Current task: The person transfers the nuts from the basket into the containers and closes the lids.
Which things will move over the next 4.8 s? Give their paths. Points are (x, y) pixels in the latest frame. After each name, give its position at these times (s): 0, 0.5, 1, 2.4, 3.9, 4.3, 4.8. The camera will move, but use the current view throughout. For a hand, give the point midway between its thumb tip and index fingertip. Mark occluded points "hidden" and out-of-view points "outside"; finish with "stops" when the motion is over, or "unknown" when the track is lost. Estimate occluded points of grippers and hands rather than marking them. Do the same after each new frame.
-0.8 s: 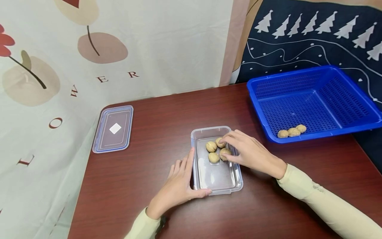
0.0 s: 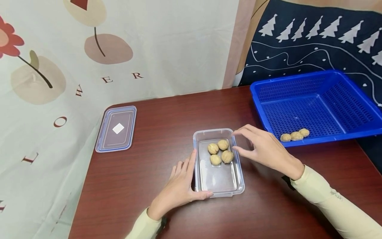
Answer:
walnut: (285, 137) (285, 137) (285, 137) (285, 137) (281, 136) (280, 129) (281, 120)
right hand: (229, 142) (239, 135) (254, 129) (271, 128) (274, 140) (271, 130) (274, 121)

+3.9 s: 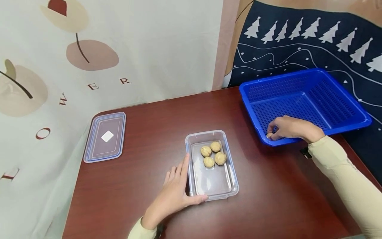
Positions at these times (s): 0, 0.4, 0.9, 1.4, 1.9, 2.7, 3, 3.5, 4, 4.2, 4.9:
walnut: (270, 135) (269, 129) (269, 120) (265, 121) (253, 129) (236, 143) (232, 149) (222, 158) (220, 166) (218, 169) (201, 189)
right hand: (264, 139) (261, 129) (263, 121) (258, 123) (247, 131) (231, 147) (226, 152) (219, 162) (214, 167) (215, 167) (227, 151)

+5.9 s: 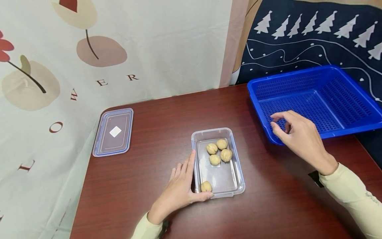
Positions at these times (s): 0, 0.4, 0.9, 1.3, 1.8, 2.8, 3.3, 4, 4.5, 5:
walnut: (296, 133) (296, 133) (296, 133) (296, 133) (296, 133) (291, 134) (289, 123) (281, 117) (275, 120) (265, 126)
right hand: (267, 123) (274, 119) (278, 121) (284, 123) (289, 125) (285, 136) (281, 123) (275, 117) (269, 120) (260, 129)

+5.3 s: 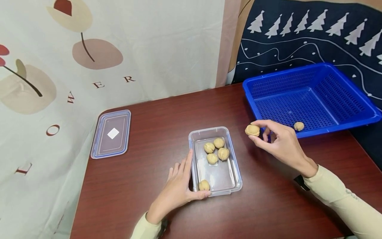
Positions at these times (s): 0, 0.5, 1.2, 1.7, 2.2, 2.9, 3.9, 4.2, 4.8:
walnut: (252, 131) (240, 144) (228, 159) (226, 164) stops
right hand: (248, 133) (235, 147) (222, 161) (220, 166) (218, 166) (221, 158) (257, 123) (268, 120) (279, 116)

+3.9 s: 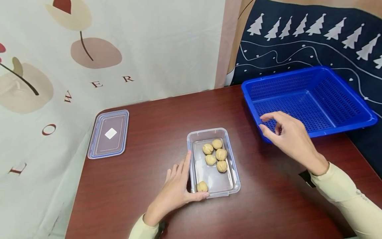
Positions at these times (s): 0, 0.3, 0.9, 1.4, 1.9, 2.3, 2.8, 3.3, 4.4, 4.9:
walnut: (297, 129) (297, 129) (297, 129) (297, 129) (297, 129) (295, 129) (294, 129) (291, 121) (278, 117) (260, 125)
right hand: (256, 125) (266, 122) (277, 118) (283, 121) (290, 123) (290, 127) (291, 131) (285, 122) (272, 117) (256, 127)

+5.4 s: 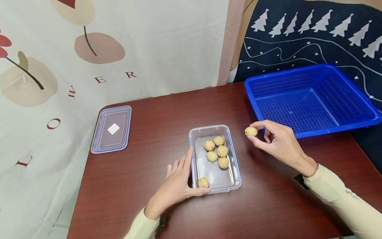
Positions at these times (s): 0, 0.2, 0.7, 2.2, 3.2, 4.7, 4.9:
walnut: (251, 131) (245, 137) (230, 151) (219, 173) stops
clear lid with blue rim: (112, 129) (112, 129) (112, 129) (112, 129) (113, 129) (114, 138) (117, 138)
left hand: (195, 168) (195, 168) (195, 168) (143, 151) (87, 132) (88, 140) (91, 140)
right hand: (246, 134) (241, 140) (225, 153) (218, 167) (222, 167) stops

